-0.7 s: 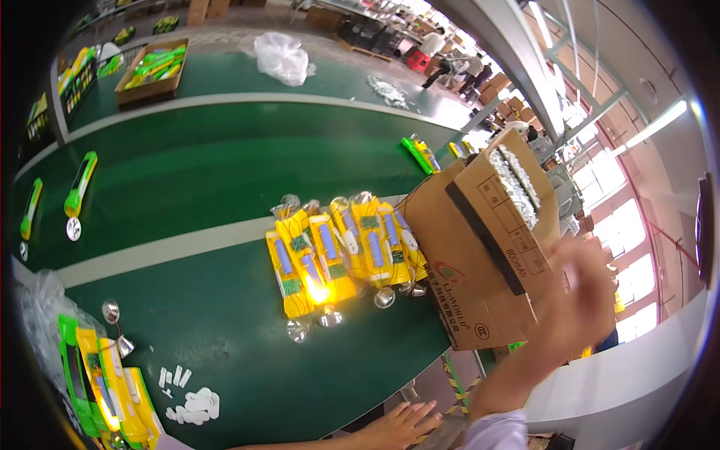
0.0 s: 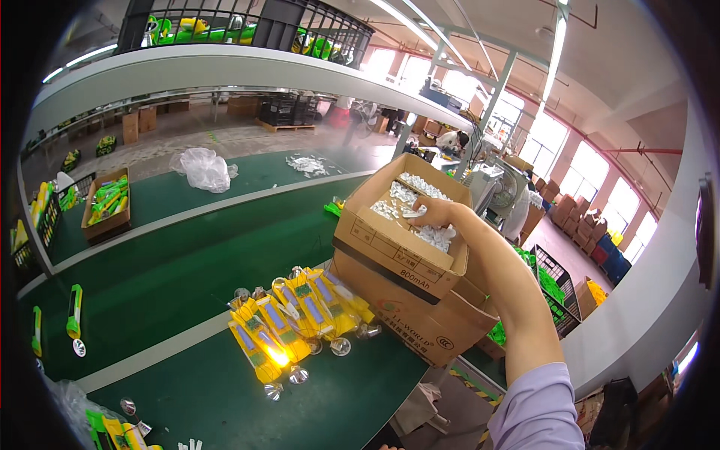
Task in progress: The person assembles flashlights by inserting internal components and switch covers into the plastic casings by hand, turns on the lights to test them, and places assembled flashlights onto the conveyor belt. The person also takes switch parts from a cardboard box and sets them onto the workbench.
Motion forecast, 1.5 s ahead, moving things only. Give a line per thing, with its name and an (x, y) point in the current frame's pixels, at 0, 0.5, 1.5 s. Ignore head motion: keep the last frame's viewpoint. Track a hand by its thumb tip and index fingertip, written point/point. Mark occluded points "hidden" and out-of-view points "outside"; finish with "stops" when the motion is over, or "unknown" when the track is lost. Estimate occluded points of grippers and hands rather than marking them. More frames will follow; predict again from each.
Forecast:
handful of small white switch parts: hidden (431, 202) (171, 447)
left hand: outside outside (431, 447)/(430, 437)
right hand: (409, 222)/(418, 211) (423, 193)/(422, 201) (166, 446)/(185, 447)

